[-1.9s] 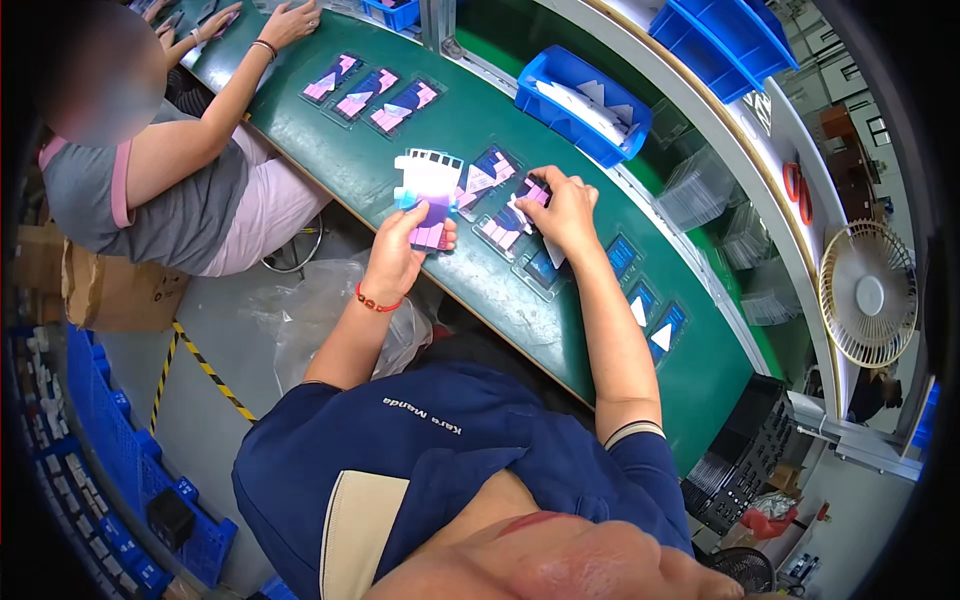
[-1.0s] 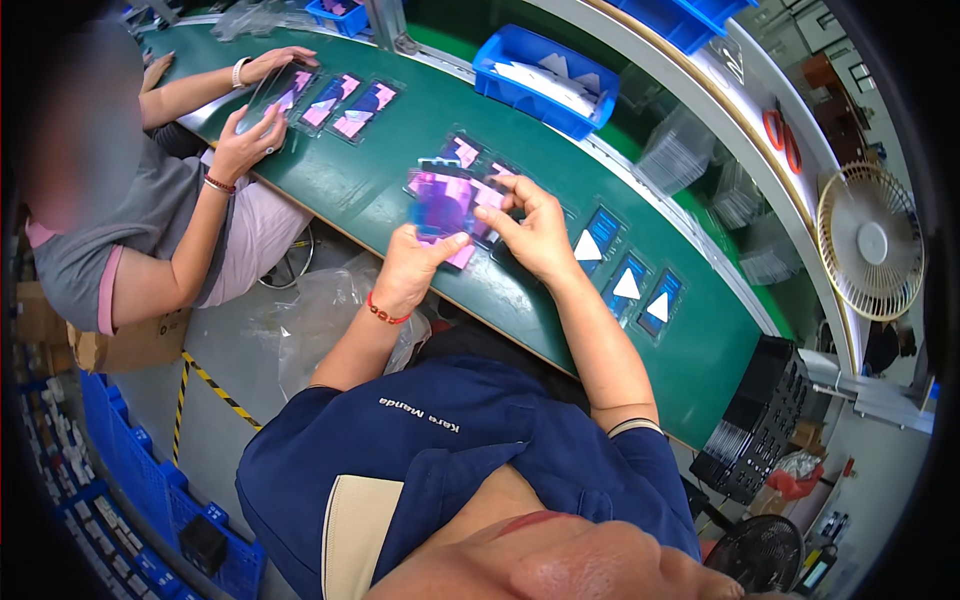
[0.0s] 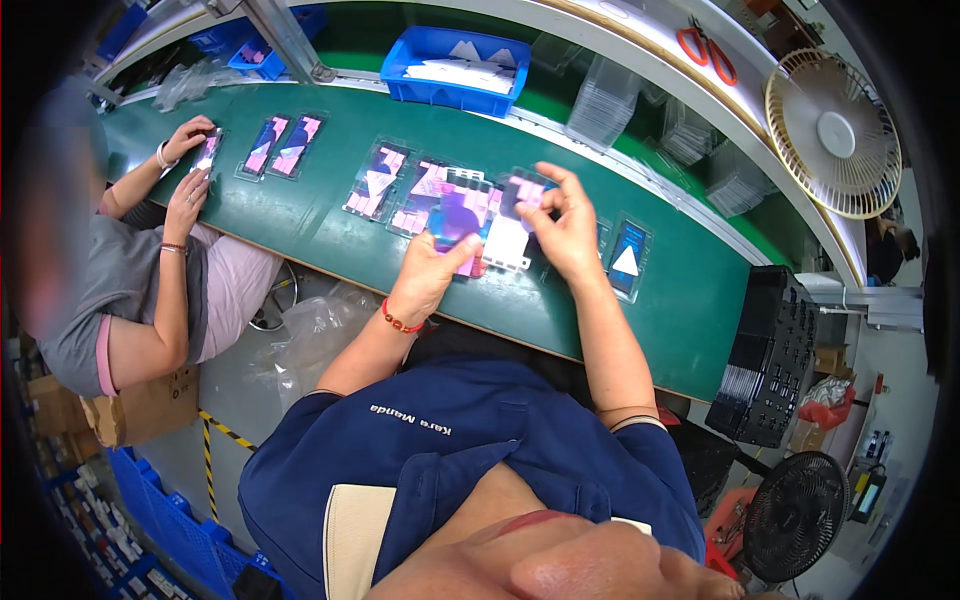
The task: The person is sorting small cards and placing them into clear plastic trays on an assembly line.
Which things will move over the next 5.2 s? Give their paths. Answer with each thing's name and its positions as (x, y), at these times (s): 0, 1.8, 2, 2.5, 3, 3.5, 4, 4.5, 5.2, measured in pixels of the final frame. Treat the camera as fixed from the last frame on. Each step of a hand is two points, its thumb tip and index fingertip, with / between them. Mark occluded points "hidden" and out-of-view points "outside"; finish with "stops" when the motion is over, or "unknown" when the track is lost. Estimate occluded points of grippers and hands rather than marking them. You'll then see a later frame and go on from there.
stack of pink and purple cards: (462, 222) (343, 79) (357, 75) (373, 81) stops
clear tray with battery and pink card: (377, 180) (377, 180) (377, 180) (377, 180) (243, 159) (235, 154) stops
clear tray with battery and pink card: (422, 198) (422, 198) (422, 198) (422, 198) (272, 163) (252, 162) stops
clear tray with battery and pink card: (509, 237) (509, 237) (509, 237) (509, 237) (312, 179) (281, 174) stops
clear tray with battery and pink card: (534, 212) (534, 212) (534, 212) (534, 212) (357, 162) (321, 155) stops
clear tray with battery and pink card: (579, 248) (579, 248) (579, 248) (579, 248) (406, 184) (360, 172) stops
clear tray with battery and pink card: (626, 259) (619, 259) (618, 261) (616, 256) (453, 188) (403, 175) stops
black molded tray: (783, 357) (783, 357) (783, 357) (783, 357) (783, 357) (783, 357) (797, 376) (675, 484) (696, 480)
left hand: (478, 242)/(479, 232) (345, 78)/(338, 85) (363, 71)/(338, 69) (415, 170)/(382, 143) (367, 228)/(334, 206) (368, 220)/(335, 197) (624, 260)/(631, 251) (601, 258)/(602, 252) (609, 277)/(610, 272)
right hand: (516, 210)/(535, 171) (620, 262)/(663, 237) (583, 299)/(619, 237) (574, 310)/(595, 241) (410, 243)/(428, 173) (645, 234)/(675, 210) (777, 378)/(793, 371) (688, 452)/(686, 461) (761, 334)/(772, 335)

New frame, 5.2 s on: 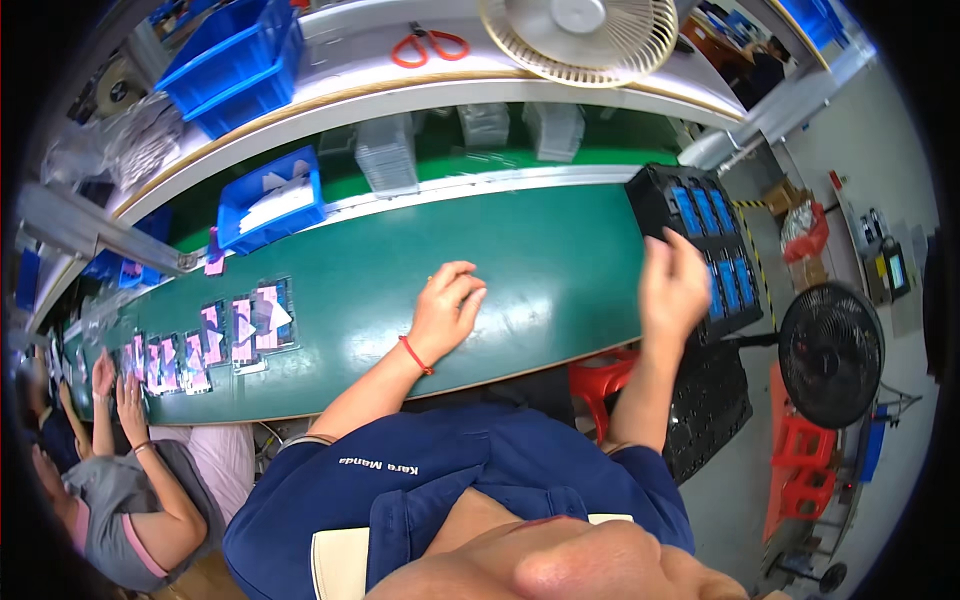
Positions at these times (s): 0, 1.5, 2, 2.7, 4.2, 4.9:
clear plastic tray: hidden (530, 263) (573, 262) (629, 262) stops
clear plastic tray: hidden (505, 273) (529, 259) (582, 261) stops
clear plastic tray: hidden hidden (491, 269) (497, 268) (538, 279) (538, 279)
clear plastic tray: hidden hidden hidden hidden (404, 266) (466, 282)
clear plastic tray: hidden hidden hidden hidden (381, 264) (368, 296)
left hand: (480, 291)/(478, 287) (506, 269)/(501, 270) (526, 278)/(528, 283) (456, 257)/(455, 246) (389, 260)/(351, 247) (356, 293)/(334, 266)
right hand: (656, 241)/(670, 232) (540, 277)/(544, 247) (526, 294)/(548, 249) (481, 301)/(512, 245) (477, 184)/(503, 145) (438, 253)/(459, 203)

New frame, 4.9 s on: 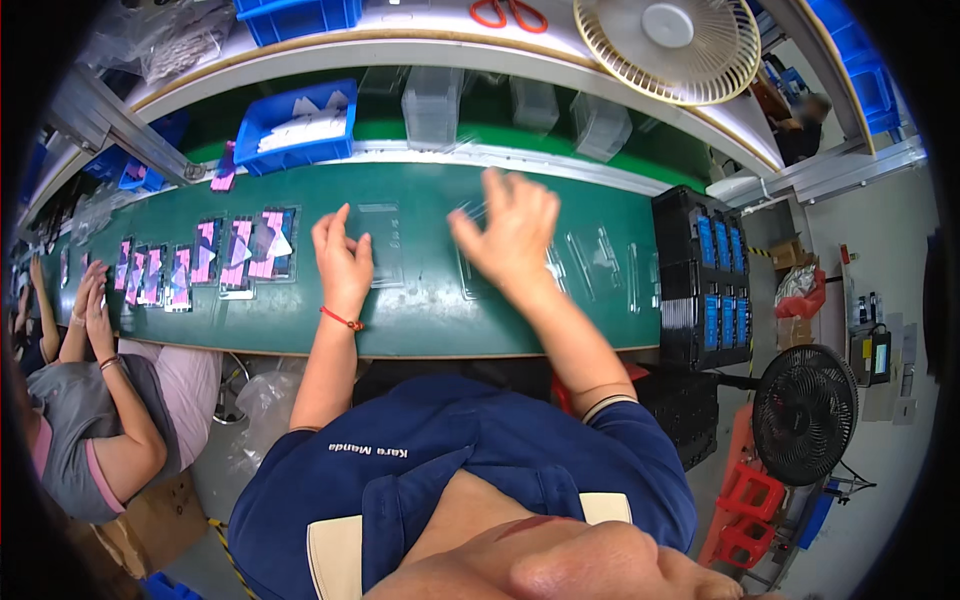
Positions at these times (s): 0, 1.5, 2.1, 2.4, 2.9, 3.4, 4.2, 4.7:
clear plastic tray: (483, 252) (448, 263) stops
clear plastic tray: (378, 244) (396, 228) stops
blue and black battery: hidden hidden hidden (769, 261) (769, 261) (752, 250) (727, 237) (724, 241)
left hand: (363, 239)/(348, 207) (386, 242)/(378, 227) (379, 243)/(375, 235) (377, 244)/(375, 237) (371, 245)/(370, 239) (375, 242)/(375, 234) outside outside
right hand: (460, 217)/(493, 173) (738, 308)/(745, 314) (717, 300)/(731, 306) (711, 306)/(723, 315) (696, 305)/(708, 313) (720, 240)/(743, 240) (707, 233)/(731, 239) (706, 238)/(733, 230)

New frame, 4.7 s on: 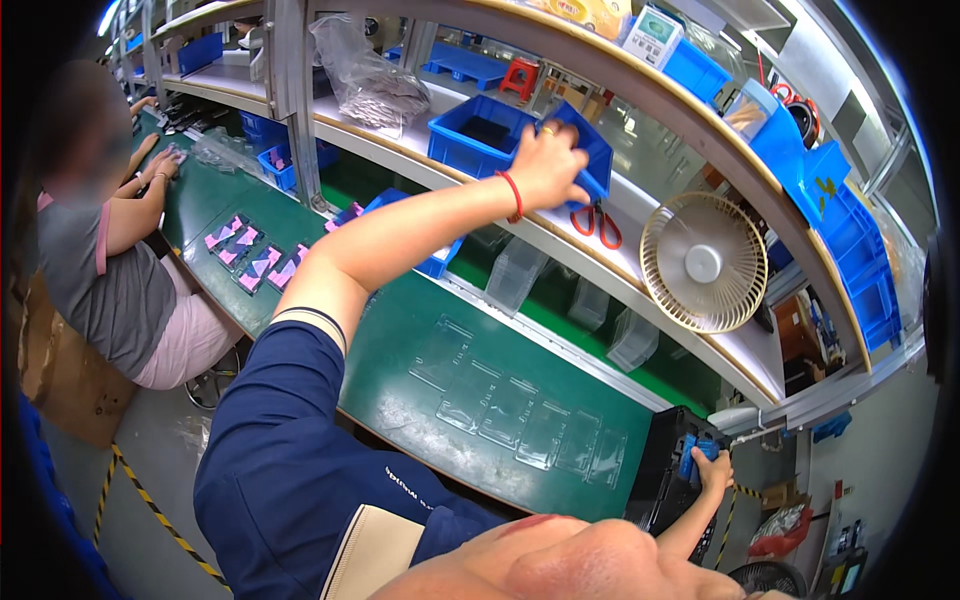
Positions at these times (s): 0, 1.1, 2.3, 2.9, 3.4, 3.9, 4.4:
blue and black battery: (703, 453) (707, 452) (690, 449) (605, 417) (449, 359) (439, 352) (439, 352)
blue and black battery: hidden hidden hidden hidden (417, 378) (425, 377) (470, 397)
blue and black battery: hidden hidden hidden hidden hidden (404, 374) (439, 387)
empty blue plastic bin: (570, 150) (566, 188) stops
left hand: (582, 198)/(576, 165) (508, 139)/(504, 128) (469, 355)/(469, 351) (513, 433)/(532, 412) (419, 388)/(429, 372) (414, 392)/(418, 363) (430, 399)/(435, 371)
right hand: (692, 456)/(721, 453) (694, 453)/(713, 457) (677, 452)/(710, 446) (602, 400)/(606, 404) (455, 355)/(459, 338) (434, 366)/(453, 341) (473, 391)/(495, 368)

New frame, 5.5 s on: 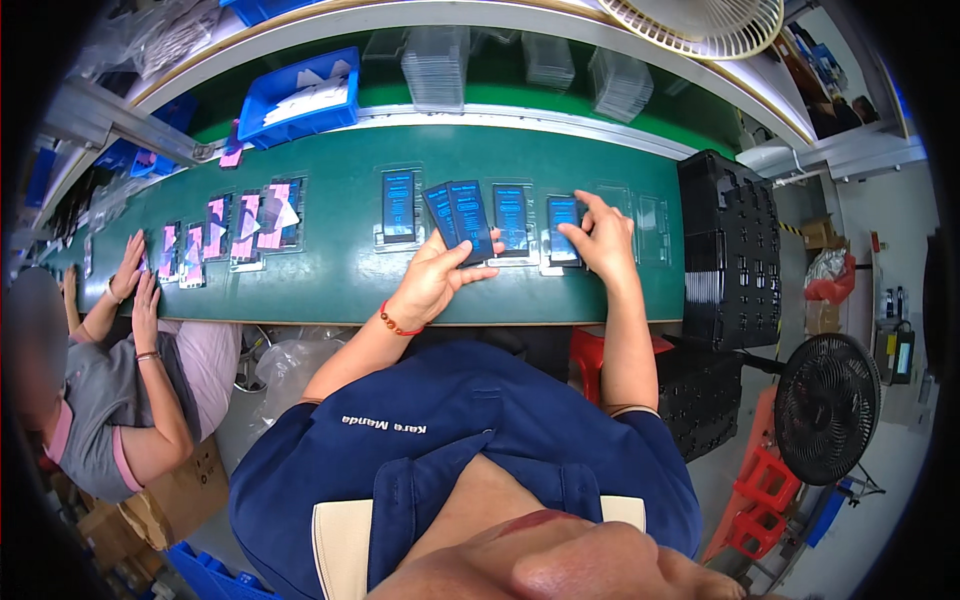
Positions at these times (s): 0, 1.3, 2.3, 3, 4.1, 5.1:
blue and black battery: (470, 220) (595, 223) stops
blue and black battery: (446, 217) (675, 230) (646, 232) (639, 227) hidden hidden
left hand: (469, 237)/(481, 216) (445, 96)/(436, 35) outside outside (315, 101)/(302, 97) (293, 91)/(297, 85)
right hand: (563, 231)/(579, 193) (670, 222)/(687, 201) (643, 226)/(661, 211) (635, 225)/(652, 212) (615, 216)/(636, 208) (584, 189)/(596, 168)

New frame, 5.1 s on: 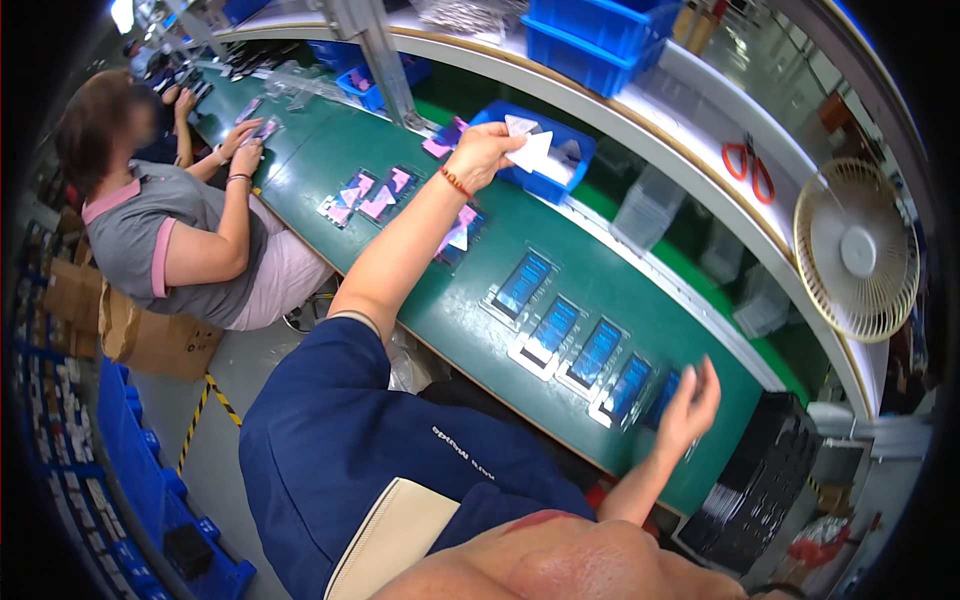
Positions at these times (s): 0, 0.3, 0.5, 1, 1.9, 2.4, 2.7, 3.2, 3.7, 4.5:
bunch of white triangular picks: (526, 144) (531, 263) (487, 268) (475, 272) (517, 317) (498, 311) (495, 313) (499, 317) (515, 316) (605, 374)
white triangular pick: hidden (549, 265) (531, 267) (519, 279) stops
white triangular pick: hidden hidden hidden (538, 297) (547, 324) (547, 322) (545, 323) (542, 331) (549, 320) (554, 320)
left hand: (524, 136)/(528, 132) (533, 250)/(539, 242) (491, 257)/(493, 251) (476, 259)/(479, 251) (526, 302)/(531, 292) (506, 292)/(511, 283) (505, 294)/(509, 285) (508, 298)/(512, 289) (521, 296)/(523, 288) (603, 368)/(605, 360)
right hand: (690, 372)/(707, 360) (557, 260)/(556, 246) (542, 267)/(542, 263) (540, 317)/(540, 299) (598, 355)/(610, 343) (537, 331)/(557, 312) (537, 334)/(555, 317) (537, 344)/(559, 327) (536, 334)/(551, 327) (602, 381)/(612, 372)

